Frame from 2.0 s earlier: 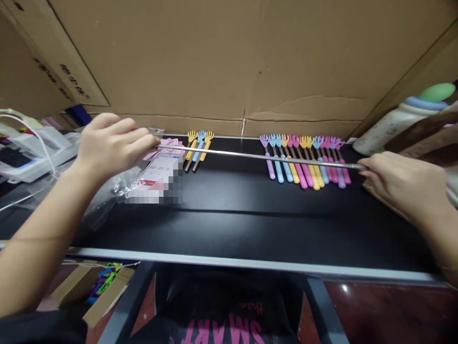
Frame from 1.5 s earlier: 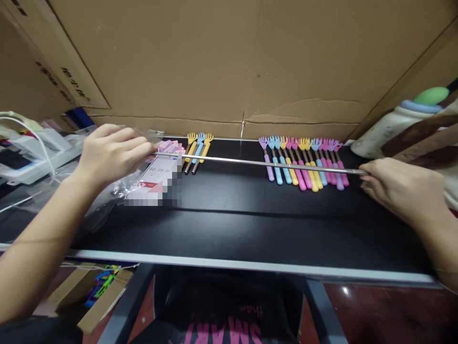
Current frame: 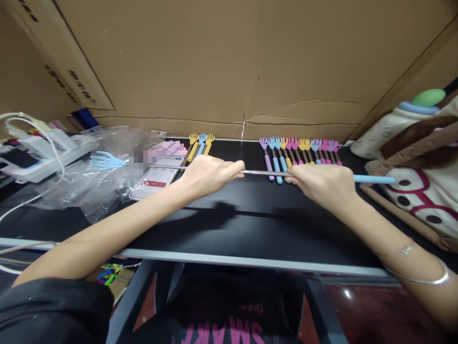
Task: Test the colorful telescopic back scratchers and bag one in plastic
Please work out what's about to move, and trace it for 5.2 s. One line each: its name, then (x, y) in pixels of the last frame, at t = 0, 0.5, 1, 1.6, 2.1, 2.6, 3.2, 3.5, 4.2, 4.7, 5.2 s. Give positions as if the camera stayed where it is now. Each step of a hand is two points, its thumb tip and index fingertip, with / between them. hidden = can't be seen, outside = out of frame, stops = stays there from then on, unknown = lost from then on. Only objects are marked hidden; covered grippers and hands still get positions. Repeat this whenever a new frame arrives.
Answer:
blue telescopic back scratcher: (248, 172) (254, 170) (254, 172) (254, 160) (255, 162) (257, 166) (258, 181) (261, 181) (262, 191) (262, 178) (261, 183)
left hand: (240, 171)/(228, 171) (230, 169)/(214, 170) (224, 171)/(216, 170) (147, 152)/(140, 157) (143, 153)/(137, 155) (163, 158)/(156, 158) (214, 177)/(202, 177) (229, 178)/(214, 178) (249, 190)/(235, 189) (235, 180)/(233, 173) (236, 183)/(233, 178)
right hand: (287, 174)/(296, 177) (318, 174)/(324, 174) (318, 176)/(321, 175) (355, 172)/(360, 172) (358, 176)/(364, 174) (336, 175)/(346, 177) (301, 185)/(310, 186) (294, 185)/(302, 186) (258, 191)/(268, 192) (271, 183)/(281, 181) (271, 186)/(280, 186)

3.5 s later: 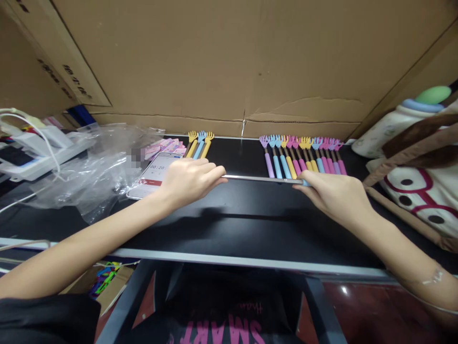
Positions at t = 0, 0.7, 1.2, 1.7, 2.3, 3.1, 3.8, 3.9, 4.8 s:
blue telescopic back scratcher: (261, 180) (262, 190) (262, 177) (261, 182) (262, 184) (262, 179) (261, 180) (261, 181) (257, 191)
left hand: (228, 177)/(213, 176) (249, 189)/(234, 188) (235, 179)/(233, 171) (235, 182)/(232, 177) (237, 184)/(235, 179) (232, 180)/(232, 169) (226, 180)/(230, 172) (226, 181)/(229, 173) (224, 190)/(225, 183)
right hand: (294, 185)/(303, 185) (258, 190)/(268, 191) (271, 182)/(281, 181) (271, 186)/(281, 185) (271, 190)/(278, 188) (274, 184)/(281, 182) (275, 187)/(281, 184) (274, 188)/(280, 185) (272, 195)/(276, 194)

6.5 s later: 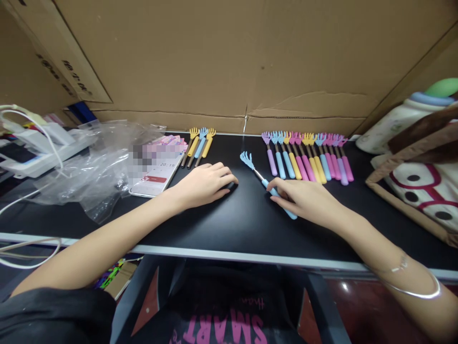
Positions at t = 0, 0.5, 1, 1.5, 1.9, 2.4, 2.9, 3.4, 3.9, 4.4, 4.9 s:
blue telescopic back scratcher: (267, 184) (265, 186) (263, 185) (260, 172) (259, 163) (261, 154) stops
right hand: (273, 196)/(270, 192) (273, 205)/(264, 197) (276, 222)/(264, 197) (267, 203)/(260, 185) (264, 189)/(259, 174) (264, 175)/(260, 162) (265, 174)/(260, 161) (266, 173)/(261, 160) (266, 173)/(263, 160) (267, 172)/(263, 159) (266, 176)/(261, 164)

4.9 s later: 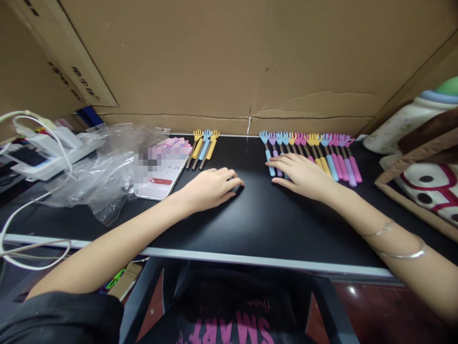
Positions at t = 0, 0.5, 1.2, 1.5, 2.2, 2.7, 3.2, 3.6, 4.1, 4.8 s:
yellow-claw metal back scratcher: (208, 151) (208, 151) (208, 151) (208, 151) (208, 151) (208, 151) (211, 151) (216, 154) (225, 168) (248, 193)
yellow handle sleeve: (211, 149) (211, 149) (211, 149) (211, 149) (211, 149) (211, 149) (214, 148) (218, 151) (230, 164) (260, 189)
left hand: (236, 191)/(240, 185) (235, 191)/(241, 185) (236, 191)/(242, 185) (236, 191)/(241, 185) (232, 184)/(237, 180) (210, 159)/(212, 153) (210, 163)/(212, 155) (213, 165)/(216, 159) (228, 174)/(229, 169) (248, 198)/(248, 198)
right hand: (272, 178)/(266, 166) (263, 194)/(260, 196) (263, 194)/(260, 196) (263, 194)/(260, 196) (263, 194)/(260, 196) (264, 193)/(259, 194) (263, 193)/(259, 194) (263, 193)/(259, 194) (263, 194)/(259, 195) (265, 187)/(260, 187)

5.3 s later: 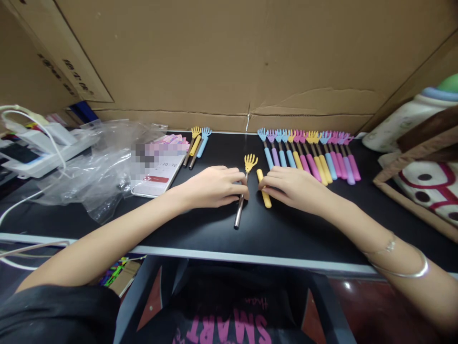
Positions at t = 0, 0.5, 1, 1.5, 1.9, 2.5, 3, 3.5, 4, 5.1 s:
yellow-claw metal back scratcher: (243, 190) (235, 192) (230, 193) (224, 189) (225, 187) (224, 187) (225, 182) (224, 180) (225, 178) (228, 173)
yellow handle sleeve: (264, 188) (267, 189) (272, 187) (284, 188) (284, 192) (282, 191) (281, 188) (280, 187) (281, 182) (284, 174)
left hand: (240, 197)/(246, 197) (242, 196)/(242, 192) (238, 193)/(240, 190) (233, 190)/(234, 187) (233, 187)/(233, 186) (233, 188)/(233, 186) (231, 184)/(231, 181) (232, 182)/(232, 180) (231, 178)/(230, 176) (233, 173)/(235, 170)
right hand: (263, 188)/(263, 190) (264, 188)/(265, 192) (273, 187)/(274, 187) (288, 195)/(286, 189) (284, 193)/(284, 191) (283, 193)/(282, 192) (282, 189)/(280, 189) (281, 189)/(280, 188) (282, 184)/(279, 183) (281, 176)/(280, 173)

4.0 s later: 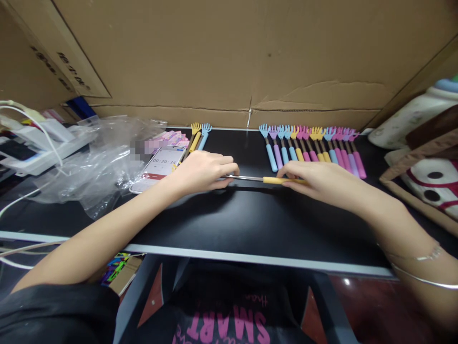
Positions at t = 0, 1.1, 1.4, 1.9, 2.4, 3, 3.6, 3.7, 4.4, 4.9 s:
yellow-claw metal back scratcher: (225, 176) (228, 170) (228, 170) (229, 170) (230, 169) (230, 167) (231, 171) stops
yellow handle sleeve: (284, 181) (287, 171) (287, 172) (288, 175) (291, 172) (291, 168) (290, 167) (290, 167) (288, 168) (285, 175)
left hand: (231, 176)/(231, 174) (234, 170)/(236, 167) (235, 170)/(240, 166) (236, 171)/(240, 166) (237, 172)/(243, 165) (238, 171)/(241, 163) (238, 172)/(244, 168) stops
right hand: (284, 182)/(282, 181) (284, 174)/(282, 171) (286, 169)/(283, 172) (283, 171)/(284, 180) (286, 171)/(281, 174) (285, 170)/(281, 167) (284, 169)/(281, 165) (285, 169)/(280, 166) (282, 172)/(277, 166) (280, 175)/(276, 176)

